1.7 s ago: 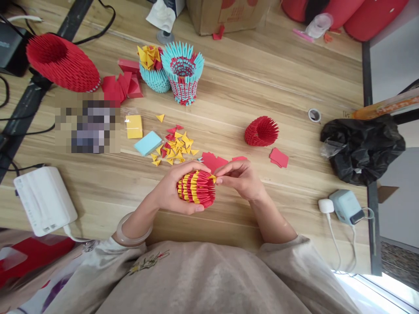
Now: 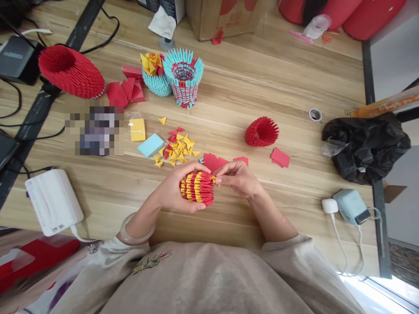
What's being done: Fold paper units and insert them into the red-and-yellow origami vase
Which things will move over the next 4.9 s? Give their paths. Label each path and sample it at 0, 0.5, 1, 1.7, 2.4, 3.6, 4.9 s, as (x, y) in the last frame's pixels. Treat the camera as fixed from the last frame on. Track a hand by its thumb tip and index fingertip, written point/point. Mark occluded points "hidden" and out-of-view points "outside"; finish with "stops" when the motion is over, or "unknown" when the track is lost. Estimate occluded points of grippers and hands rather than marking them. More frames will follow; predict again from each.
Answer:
red-and-yellow origami vase: (197, 188) (199, 187) (201, 187) (200, 189) (201, 191) (205, 185) (199, 181)
yellow folded paper unit: (214, 180) (215, 177) (216, 179) (217, 180) (216, 180) (215, 172) (226, 161)
left hand: (207, 208)/(209, 175) (207, 205)/(211, 174) (208, 205)/(211, 174) (208, 210)/(212, 175) (208, 212)/(212, 176) (214, 203)/(212, 172) (192, 199)/(205, 163)
right hand: (215, 183)/(217, 177) (211, 184)/(223, 179) (217, 183)/(226, 178) (221, 180)/(226, 175) (220, 183)/(227, 178) (212, 175)/(224, 178) (226, 163)/(225, 159)

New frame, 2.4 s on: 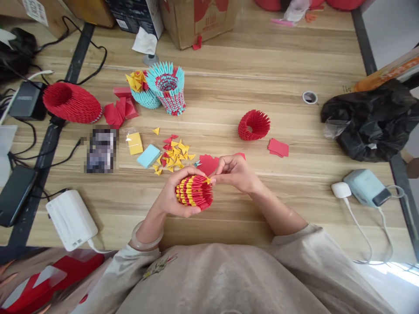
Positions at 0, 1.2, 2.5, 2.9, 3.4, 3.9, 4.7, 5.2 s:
red-and-yellow origami vase: (194, 193) (199, 186) (191, 184) (196, 185) (198, 185) (196, 183) (193, 188) (192, 188)
yellow folded paper unit: (209, 181) (208, 173) (216, 160) (221, 166) (218, 172) (218, 171) (213, 176) (213, 178)
left hand: (202, 213)/(204, 178) (210, 203)/(205, 173) (185, 202)/(196, 166) (193, 199)/(201, 166) (198, 204)/(205, 168) (195, 200)/(202, 167) (198, 206)/(203, 170) (200, 205)/(203, 170)
right hand: (211, 183)/(220, 177) (205, 177)/(218, 177) (215, 163)/(215, 159) (224, 170)/(220, 165) (219, 175)/(220, 170) (218, 178)/(220, 172) (215, 182)/(216, 175) (214, 181)/(216, 175)

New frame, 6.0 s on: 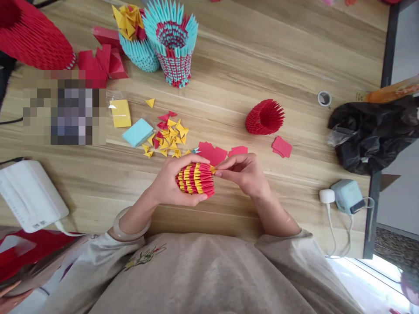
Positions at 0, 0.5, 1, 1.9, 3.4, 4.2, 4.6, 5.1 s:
left hand: (207, 197)/(210, 165) (206, 196)/(209, 165) (208, 195)/(209, 164) (209, 195)/(206, 156) (207, 205)/(212, 164) (204, 204)/(210, 167) (204, 203)/(209, 166) (203, 208)/(208, 166)
right hand: (213, 176)/(219, 170) (213, 177)/(220, 170) (213, 176)/(218, 169) (216, 173)/(216, 161) (221, 175)/(222, 168) (216, 175)/(218, 168) (217, 175)/(219, 169) (215, 177)/(216, 172)

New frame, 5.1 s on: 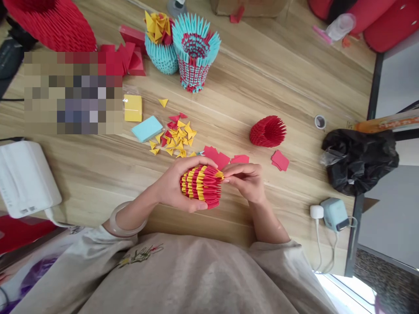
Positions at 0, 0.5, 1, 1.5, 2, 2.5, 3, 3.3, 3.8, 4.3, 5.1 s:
left hand: (209, 209)/(217, 169) (209, 209)/(216, 170) (209, 206)/(216, 171) (209, 204)/(215, 170) (208, 208)/(216, 172) (207, 206)/(216, 171) (206, 200)/(210, 163) (206, 201)/(210, 164) (206, 203)/(212, 164) (206, 203)/(213, 168) (207, 204)/(214, 167)
right hand: (220, 181)/(223, 176) (222, 180)/(223, 180) (222, 180)/(226, 174) (222, 181)/(225, 175) (222, 182)/(226, 177) (220, 181)/(225, 177) (227, 171)/(226, 170) (230, 169)/(228, 173) (223, 180)/(224, 176) stops

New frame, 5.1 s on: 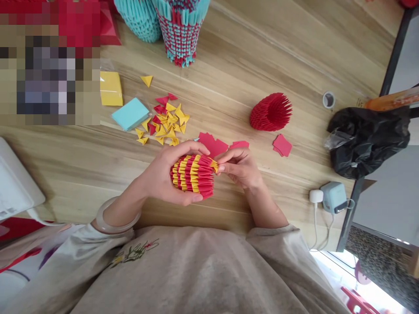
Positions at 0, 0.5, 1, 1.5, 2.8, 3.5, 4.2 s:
left hand: (201, 199)/(209, 157) (201, 199)/(209, 156) (200, 198)/(207, 152) (199, 200)/(205, 152) (198, 196)/(201, 148) stops

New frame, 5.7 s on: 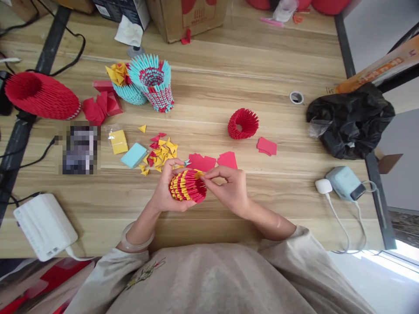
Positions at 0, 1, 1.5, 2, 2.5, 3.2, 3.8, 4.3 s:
red-and-yellow origami vase: (188, 186) (189, 194) (180, 183) (180, 185) (180, 182) (179, 183) (181, 184) (144, 165)
yellow folded paper unit: (200, 175) (197, 182) (216, 174) (195, 185) (194, 184) (191, 186) (192, 184) hidden
left hand: (196, 205)/(183, 167) (199, 210)/(186, 175) (176, 176)/(184, 169) (187, 188)/(188, 176) (187, 185)/(187, 172) (186, 186)/(186, 174) (187, 184)/(188, 173) (130, 166)/(134, 156)
right hand: (204, 178)/(203, 182) (201, 187)/(194, 187) (202, 178)/(196, 173) (190, 197)/(193, 192) (192, 189)/(193, 185) (190, 192)/(191, 185) (190, 187)/(193, 184) (183, 174)/(181, 165)

